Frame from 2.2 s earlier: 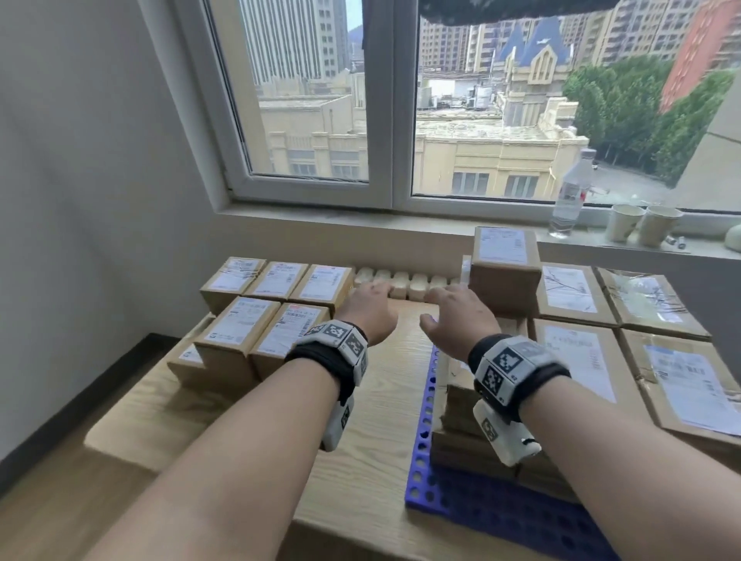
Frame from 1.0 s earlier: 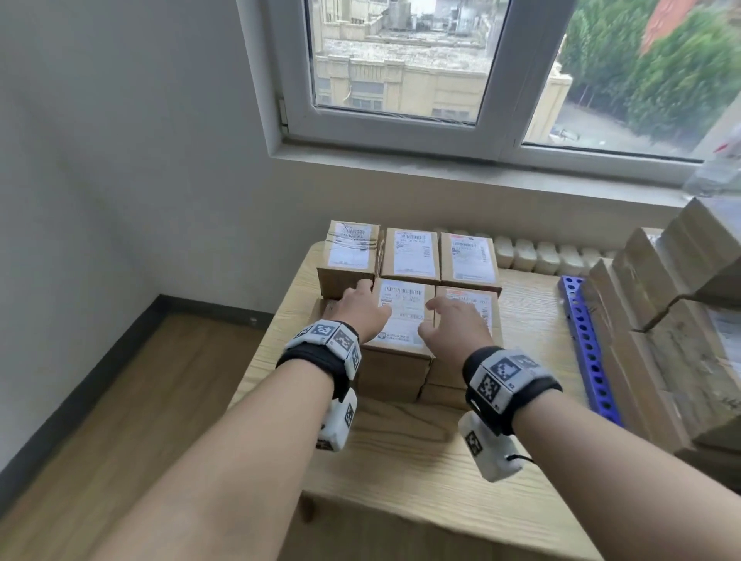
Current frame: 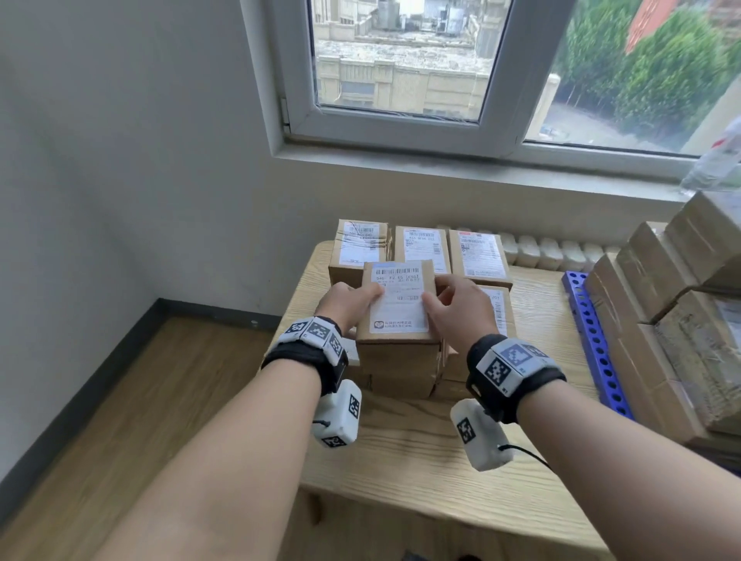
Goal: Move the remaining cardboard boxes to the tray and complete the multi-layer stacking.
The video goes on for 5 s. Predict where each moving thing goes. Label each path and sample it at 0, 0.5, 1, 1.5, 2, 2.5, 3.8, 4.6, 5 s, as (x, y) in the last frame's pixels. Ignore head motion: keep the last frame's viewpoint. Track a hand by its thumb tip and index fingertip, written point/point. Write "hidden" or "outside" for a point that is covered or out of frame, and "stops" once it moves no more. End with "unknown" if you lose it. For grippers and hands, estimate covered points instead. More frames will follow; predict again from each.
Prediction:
cardboard box with white label: (397, 302) (451, 289) (619, 305) outside outside outside outside outside outside
left hand: (380, 285)/(369, 298) (438, 257)/(418, 257) (635, 265)/(557, 238) outside outside outside outside outside outside
right hand: (424, 290)/(430, 279) (488, 265)/(490, 250) (664, 286)/(638, 289) outside outside outside outside outside outside

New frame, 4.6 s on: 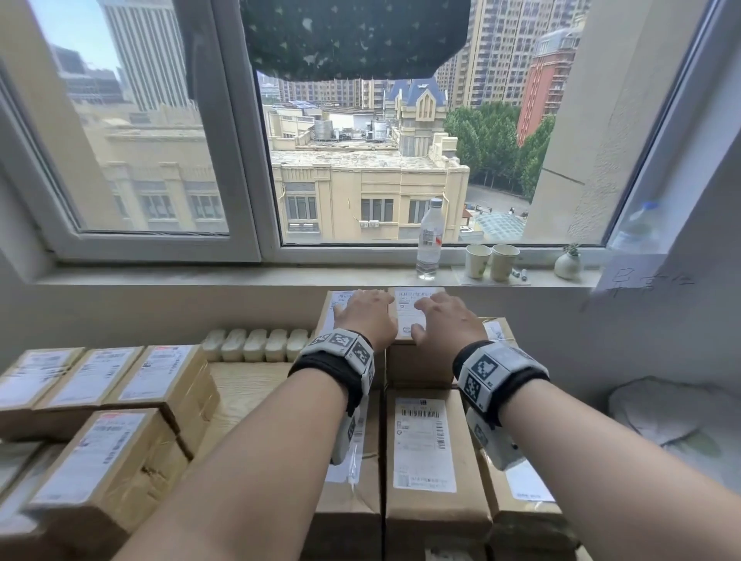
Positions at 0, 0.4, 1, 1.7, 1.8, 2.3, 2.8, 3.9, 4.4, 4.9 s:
cardboard box with white label: (102, 467) (102, 467) (102, 467) (102, 467) (102, 467) (104, 461) (99, 472) (215, 420) (386, 322) (483, 288)
left hand: (390, 312)/(391, 293) (343, 359)/(342, 335) (168, 437)/(180, 407) (36, 477)/(51, 440) (48, 477)/(57, 444) (97, 452)/(89, 452) (90, 458)/(82, 463) (182, 393)/(174, 383) (362, 296)/(344, 296) (460, 253)/(461, 279)
right hand: (414, 322)/(417, 300) (371, 364)/(374, 342) (210, 441)/(215, 406) (77, 492)/(110, 456) (81, 489)/(118, 456) (115, 460)/(147, 457) (95, 472)/(123, 478) (224, 420)/(234, 429) (409, 325)/(415, 324) (516, 284)/(523, 273)

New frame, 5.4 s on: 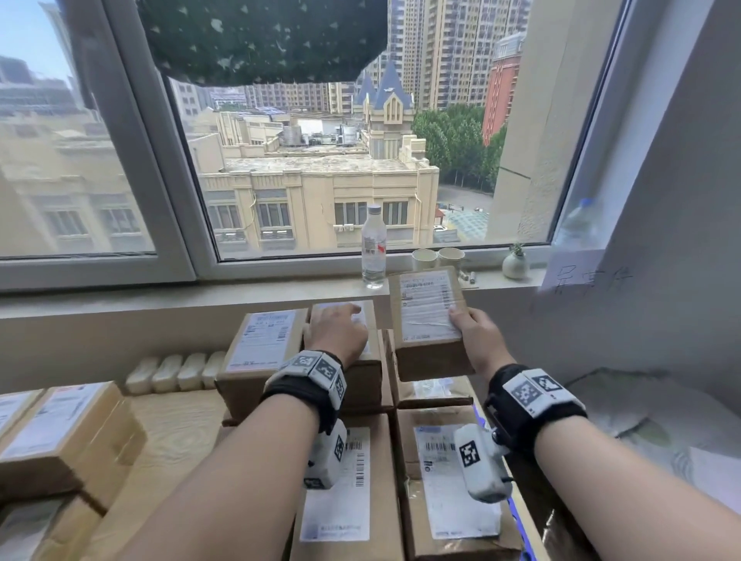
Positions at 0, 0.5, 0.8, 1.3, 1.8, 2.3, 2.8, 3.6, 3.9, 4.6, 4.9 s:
cardboard box with white label: (428, 318) (422, 336) stops
left hand: (355, 321)/(358, 304) (359, 327)/(363, 309) (364, 327)/(365, 309) (360, 328)/(358, 308) (282, 364)/(285, 337) outside outside outside outside outside outside
right hand: (451, 307)/(450, 310) (445, 328)/(440, 334) (415, 329)/(439, 309) (392, 330)/(393, 312) (303, 370)/(310, 347) (18, 524)/(44, 481) outside outside outside outside outside

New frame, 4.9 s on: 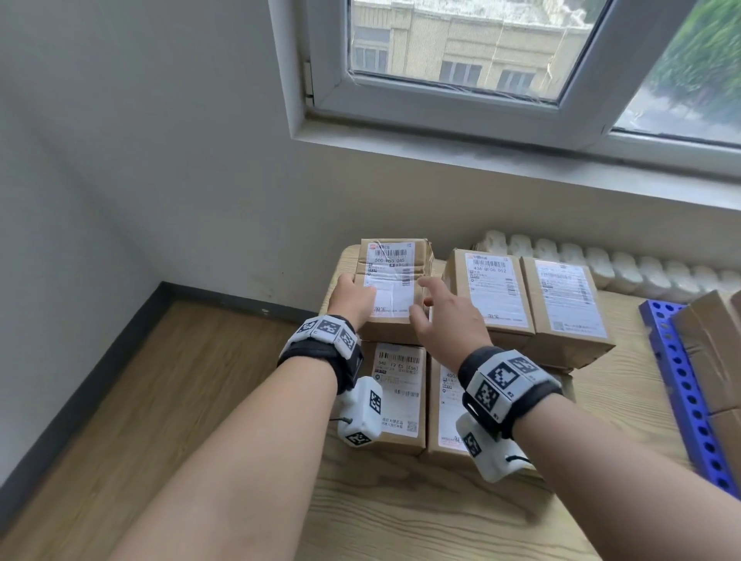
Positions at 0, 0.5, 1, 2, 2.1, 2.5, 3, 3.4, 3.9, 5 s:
creased cardboard box with white label: (391, 282) (399, 284) (504, 321) outside outside outside outside outside outside outside
left hand: (368, 289)/(365, 283) (389, 262)/(369, 271) (503, 308)/(467, 305) outside outside outside outside outside outside (645, 483)/(608, 433)
right hand: (414, 303)/(418, 276) (433, 278)/(431, 272) (564, 338)/(569, 315) outside outside outside outside outside outside outside/(706, 481)

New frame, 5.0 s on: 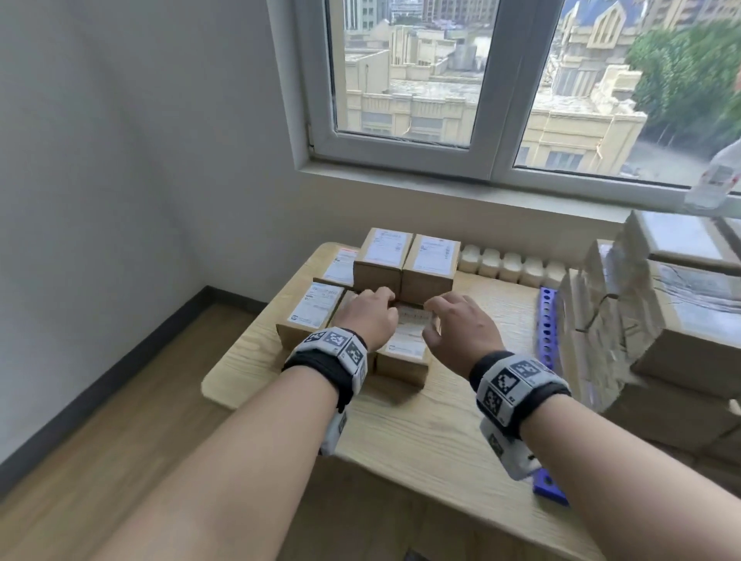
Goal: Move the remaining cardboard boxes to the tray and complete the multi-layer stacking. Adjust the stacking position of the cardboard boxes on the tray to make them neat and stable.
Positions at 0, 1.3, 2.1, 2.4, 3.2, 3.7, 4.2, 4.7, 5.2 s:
cardboard box with white label: (383, 254) (384, 253) (380, 257) (365, 254) (379, 282) (451, 311) (659, 347) outside outside
left hand: (391, 304)/(391, 291) (370, 250)/(357, 244) (367, 256)/(364, 267) (358, 232)/(352, 258) (356, 251)/(361, 270) (429, 276)/(427, 293) (676, 323)/(641, 324) outside (723, 283)/outside
right hand: (426, 319)/(424, 305) (391, 256)/(394, 250) (382, 254)/(395, 241) (371, 241)/(387, 232) (379, 266)/(395, 265) (459, 303)/(476, 295) outside/(738, 349) outside outside

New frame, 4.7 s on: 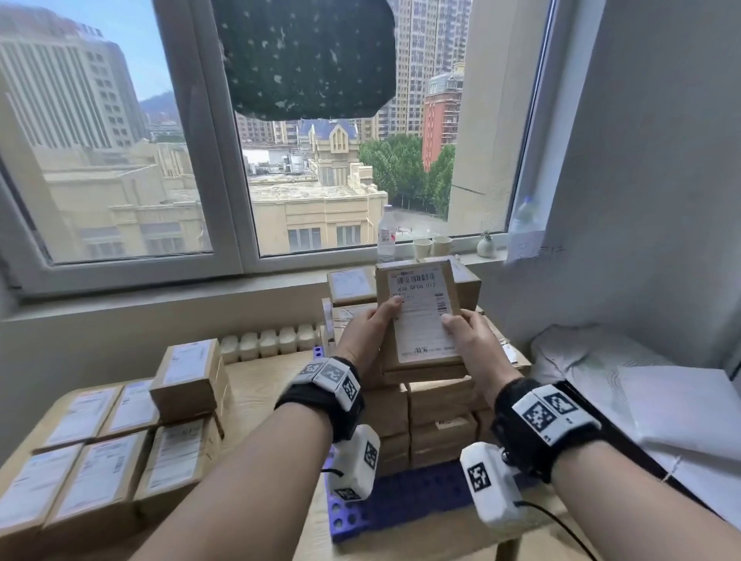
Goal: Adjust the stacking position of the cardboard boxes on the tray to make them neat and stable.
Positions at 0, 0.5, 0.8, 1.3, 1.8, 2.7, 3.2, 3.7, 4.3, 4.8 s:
cardboard box with white label: (421, 318) (436, 316) (427, 323) (424, 329) (421, 329) (424, 322) (424, 322) hidden hidden hidden
left hand: (408, 294)/(407, 318) (368, 309)/(380, 296) (383, 312)/(383, 299) (393, 316)/(391, 303) (391, 314)/(392, 304) (309, 345)/(306, 345) (175, 400)/(175, 394) (116, 429)/(121, 419) (153, 377)/(145, 370) (172, 372)/(174, 377)
right hand: (441, 311)/(446, 310) (451, 303)/(453, 316) (446, 310)/(449, 319) (442, 314)/(440, 326) (438, 311)/(447, 304) (343, 344)/(336, 336) (212, 403)/(212, 395) (161, 427)/(171, 411) (196, 376)/(213, 362) (200, 372)/(210, 373)

